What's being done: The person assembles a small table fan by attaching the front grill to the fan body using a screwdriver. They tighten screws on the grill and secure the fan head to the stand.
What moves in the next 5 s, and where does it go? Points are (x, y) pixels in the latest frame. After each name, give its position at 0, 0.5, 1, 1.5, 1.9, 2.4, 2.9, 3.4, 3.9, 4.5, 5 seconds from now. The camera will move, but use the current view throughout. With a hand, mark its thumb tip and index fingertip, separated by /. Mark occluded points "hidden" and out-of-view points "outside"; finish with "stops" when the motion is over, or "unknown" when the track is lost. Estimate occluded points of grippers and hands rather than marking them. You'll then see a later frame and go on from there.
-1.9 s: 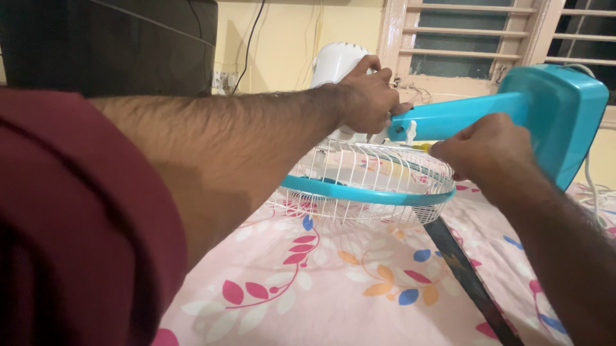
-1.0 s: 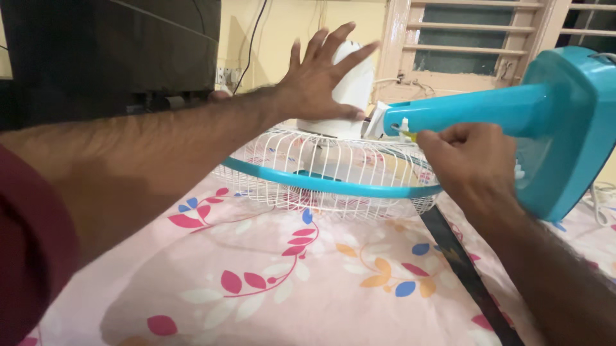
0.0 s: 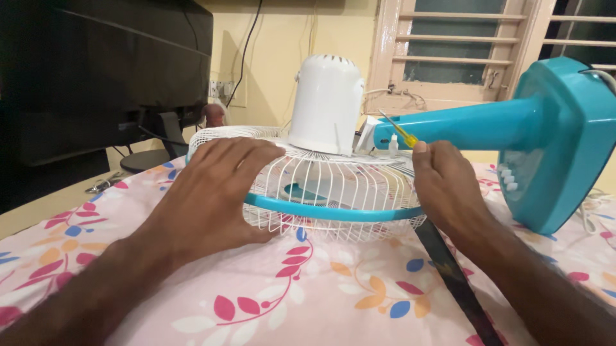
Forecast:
teal and white table fan: (337, 163) (325, 170) (324, 167) (326, 161) (327, 161) (327, 162) (332, 162) stops
yellow-handled screwdriver: (408, 138) (423, 140) (422, 123) (411, 108) (427, 93) (407, 147) (412, 155) (418, 147) (412, 152) (397, 144) (397, 147)
left hand: (278, 239)/(280, 148) (269, 266)/(264, 160) (267, 254)/(265, 158) (279, 242)/(283, 153) (291, 248)/(301, 159) (312, 149)/(288, 142) (311, 132)/(285, 132) (312, 134)/(282, 129) (312, 134)/(282, 127) (314, 131)/(289, 128) (312, 129)/(288, 135)
right hand: (420, 142)/(425, 163) (428, 146)/(437, 146) (426, 163)/(423, 113) (421, 144)/(423, 116) (426, 107)/(419, 103) (411, 150)/(414, 148) (425, 161)/(432, 164) (439, 148)/(444, 151) (429, 161)/(439, 155) (411, 148)/(424, 146) (406, 155)/(426, 157)

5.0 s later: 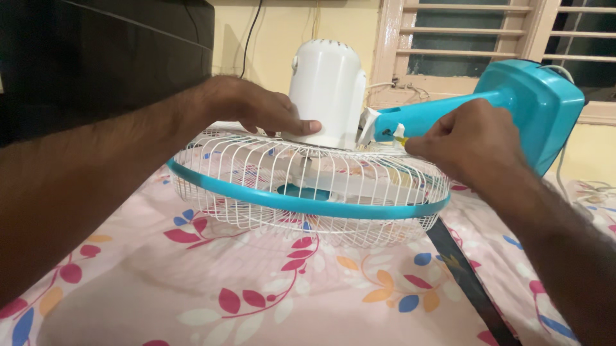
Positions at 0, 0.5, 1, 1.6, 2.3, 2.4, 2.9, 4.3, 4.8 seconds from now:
right hand: (412, 149)/(432, 151) (410, 144)/(428, 149) (410, 143)/(430, 145) (401, 151)/(418, 141) (411, 136)/(420, 134) (416, 132)/(419, 130) (417, 145)/(426, 147) (409, 140)/(417, 138) (402, 134)/(419, 134)

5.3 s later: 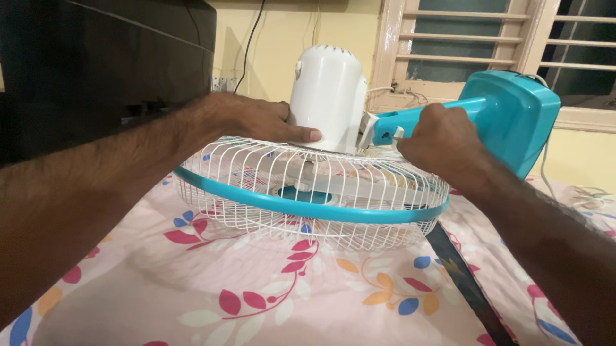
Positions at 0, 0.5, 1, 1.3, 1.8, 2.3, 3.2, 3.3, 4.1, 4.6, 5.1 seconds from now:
left hand: (315, 135)/(288, 124) (314, 135)/(291, 125) (314, 135)/(289, 123) (313, 135)/(286, 124) (313, 136)/(288, 117) (313, 135)/(283, 126) (314, 136)/(291, 121) (314, 136)/(290, 118) (314, 134)/(291, 112) stops
right hand: (406, 145)/(423, 145) (397, 132)/(414, 147) (400, 147)/(418, 150) (401, 144)/(417, 148) (400, 143)/(423, 150) (400, 148)/(417, 148) (400, 142)/(411, 150) (400, 134)/(412, 157) (401, 148)/(419, 147) (396, 149)/(416, 149) (396, 145)/(416, 145)

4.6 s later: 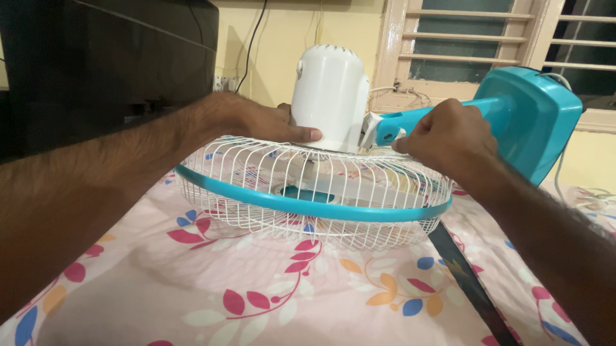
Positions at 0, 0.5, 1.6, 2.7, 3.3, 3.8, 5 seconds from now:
yellow-handled screwdriver: hidden hidden hidden (403, 121) (409, 115) (408, 118) (424, 111)
right hand: (398, 149)/(418, 149) (398, 144)/(418, 145) (397, 140)/(409, 147) (402, 134)/(409, 145) (396, 126)/(399, 145) (385, 153)/(421, 141) (390, 145)/(414, 141)

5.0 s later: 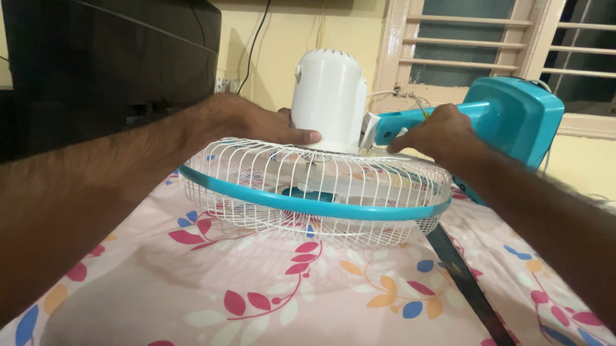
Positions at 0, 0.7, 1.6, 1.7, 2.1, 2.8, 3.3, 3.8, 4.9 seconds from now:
yellow-handled screwdriver: (425, 114) (433, 127) (433, 110) (432, 99) (419, 110) (388, 121) (402, 113) (415, 105) (388, 132)
right hand: (391, 147)/(416, 144) (438, 158)/(434, 106) (430, 141)/(427, 92) (418, 131)/(429, 98) (399, 128)/(399, 142) (384, 148)/(416, 130) (390, 125)/(404, 148) (402, 123)/(404, 141) (390, 143)/(417, 127)

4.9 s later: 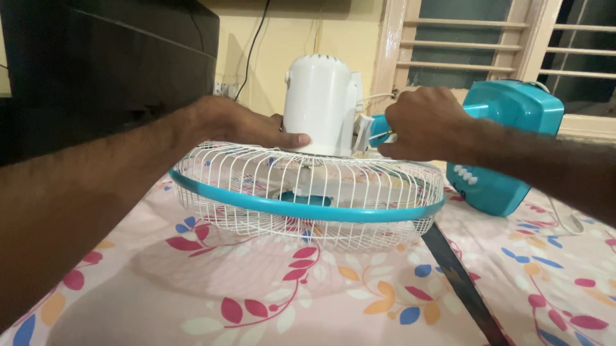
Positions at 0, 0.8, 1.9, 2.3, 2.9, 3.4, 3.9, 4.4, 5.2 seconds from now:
teal and white table fan: (333, 165) (334, 163) (335, 165) (335, 163) (332, 164) (334, 164) (333, 166) (334, 166) (340, 149)
yellow-handled screwdriver: (384, 135) (388, 127) (401, 119) (405, 117) (393, 120) (402, 116) (439, 135) (491, 160) hidden
left hand: (306, 138)/(293, 121) (305, 137)/(291, 120) (305, 139)/(292, 124) (306, 137)/(291, 122) (304, 137)/(291, 123) (305, 137)/(294, 124) (306, 139)/(290, 121) (300, 140)/(279, 130) (285, 219)/(298, 127)
right hand: (387, 145)/(413, 130) (385, 134)/(413, 154) (385, 137)/(410, 145) (385, 132)/(401, 154) (388, 133)/(404, 149) (390, 131)/(402, 150) (397, 143)/(409, 154) (427, 167)/(437, 172) (421, 227)/(441, 145)

